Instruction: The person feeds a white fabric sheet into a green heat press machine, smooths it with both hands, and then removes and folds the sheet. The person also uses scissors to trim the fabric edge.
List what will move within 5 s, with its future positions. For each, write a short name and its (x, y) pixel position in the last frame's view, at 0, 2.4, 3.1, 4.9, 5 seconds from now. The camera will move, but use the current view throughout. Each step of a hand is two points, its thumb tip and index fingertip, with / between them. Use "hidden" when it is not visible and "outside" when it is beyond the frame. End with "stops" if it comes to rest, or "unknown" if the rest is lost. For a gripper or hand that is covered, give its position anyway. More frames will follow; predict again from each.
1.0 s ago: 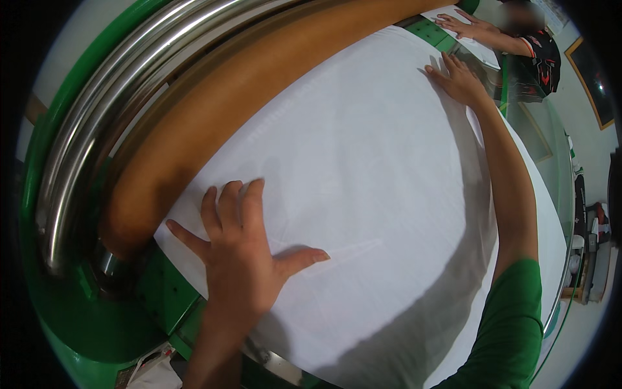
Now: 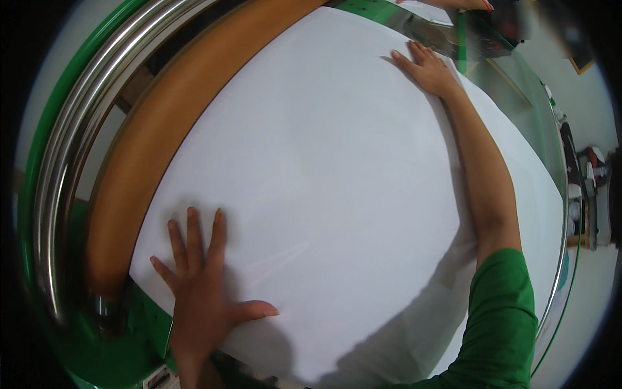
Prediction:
white fabric sheet: (335, 194) (277, 210) (260, 209) (321, 191) (322, 191)
left hand: (285, 319)/(210, 220) (288, 268)/(249, 166) (277, 264)/(202, 171) (278, 303)/(218, 206) (278, 303)/(218, 207)

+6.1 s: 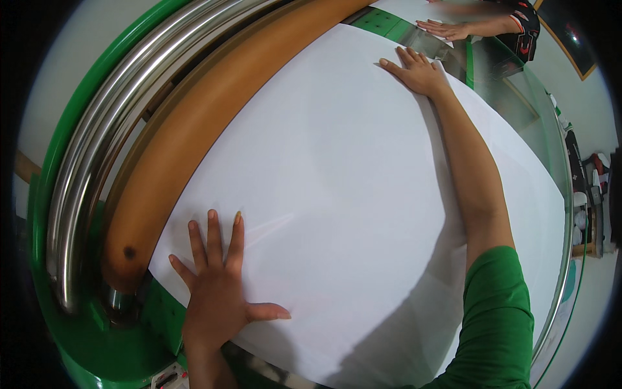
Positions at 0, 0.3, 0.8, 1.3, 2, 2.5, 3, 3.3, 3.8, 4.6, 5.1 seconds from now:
left hand: (288, 323)/(229, 223) (288, 327)/(225, 223) (270, 332)/(220, 224) (269, 333)/(218, 225) (279, 334)/(220, 226) (279, 335)/(220, 227) (258, 252)/(196, 194) (282, 270)/(209, 191) (284, 280)/(210, 190) (291, 320)/(236, 217) (297, 338)/(241, 234)

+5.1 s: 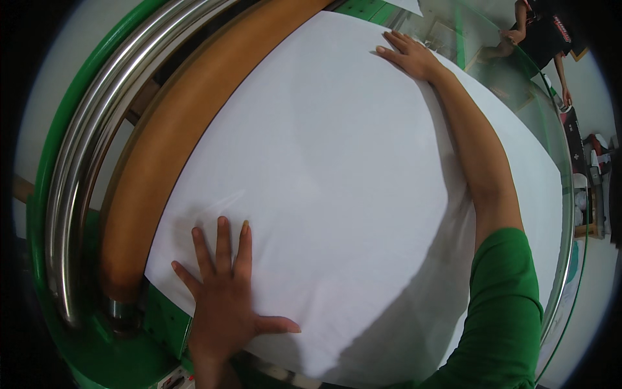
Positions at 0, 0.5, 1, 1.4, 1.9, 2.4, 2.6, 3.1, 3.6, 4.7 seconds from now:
white fabric sheet: (330, 190) (340, 188) (335, 191) (333, 192) (334, 187) (329, 193) (329, 191) (329, 193) (331, 192) (345, 182)
right hand: (372, 52)/(384, 32) (371, 54)/(389, 36) (370, 53)/(386, 35) (367, 53)/(384, 35) (364, 48)/(381, 30) (361, 52)/(380, 33) (360, 50)/(378, 31) (357, 49)/(377, 31) (354, 50)/(375, 32) (349, 46)/(371, 31)

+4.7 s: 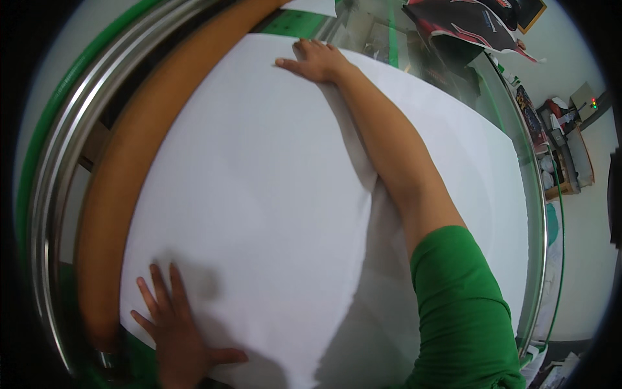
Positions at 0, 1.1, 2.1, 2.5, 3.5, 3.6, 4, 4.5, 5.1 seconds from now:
white fabric sheet: (287, 204) (284, 205) (280, 222) (290, 222) (317, 196) (314, 197) (298, 206) (291, 215) (280, 224)
left hand: (243, 364)/(167, 270) (212, 291)/(135, 250) (248, 310)/(176, 252) (266, 327)/(192, 259) (253, 333)/(172, 263) (251, 336)/(169, 265) (256, 343)/(174, 273) (207, 286)/(165, 244) (258, 311)/(194, 266)
right hand: (278, 64)/(301, 43) (270, 62)/(295, 43) (280, 51)/(300, 30) (325, 55)/(334, 42) (302, 66)/(316, 46) (298, 68)/(314, 47) (296, 68)/(314, 43) (298, 66)/(317, 42) (310, 60)/(324, 38)

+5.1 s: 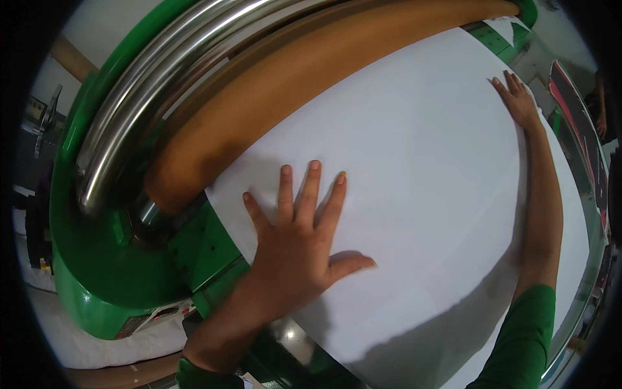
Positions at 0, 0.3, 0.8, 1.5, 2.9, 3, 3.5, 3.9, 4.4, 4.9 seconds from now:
white fabric sheet: (413, 199) (406, 200) (414, 189) (416, 207) (409, 210) (406, 212) (401, 213) (399, 216) (405, 206) (401, 202)
left hand: (368, 259)/(337, 185) (324, 384)/(365, 293) outside/(356, 327) (380, 248)/(359, 158) (337, 216)/(303, 146) (338, 213)/(303, 144) (338, 217)/(302, 146) (342, 227)/(300, 150) (339, 235)/(290, 155) (338, 246)/(288, 159)
right hand: (492, 83)/(506, 70) (496, 82)/(505, 68) (501, 80)/(501, 66) (496, 80)/(500, 65) (479, 78)/(498, 67) (478, 77)/(496, 66) (479, 72)/(498, 61) (480, 71)/(495, 61) (474, 64)/(495, 54) (472, 62)/(494, 54)

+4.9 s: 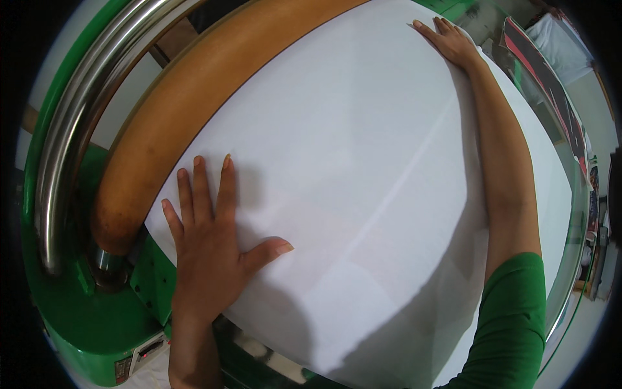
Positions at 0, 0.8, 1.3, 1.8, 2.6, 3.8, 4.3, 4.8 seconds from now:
white fabric sheet: (355, 187) (348, 192) (301, 197) (361, 181) (356, 169) (352, 161) (368, 163) (382, 168)
left hand: (292, 250)/(220, 166) (294, 260)/(222, 168) (317, 235)/(244, 150) (314, 237)/(244, 139) unknown

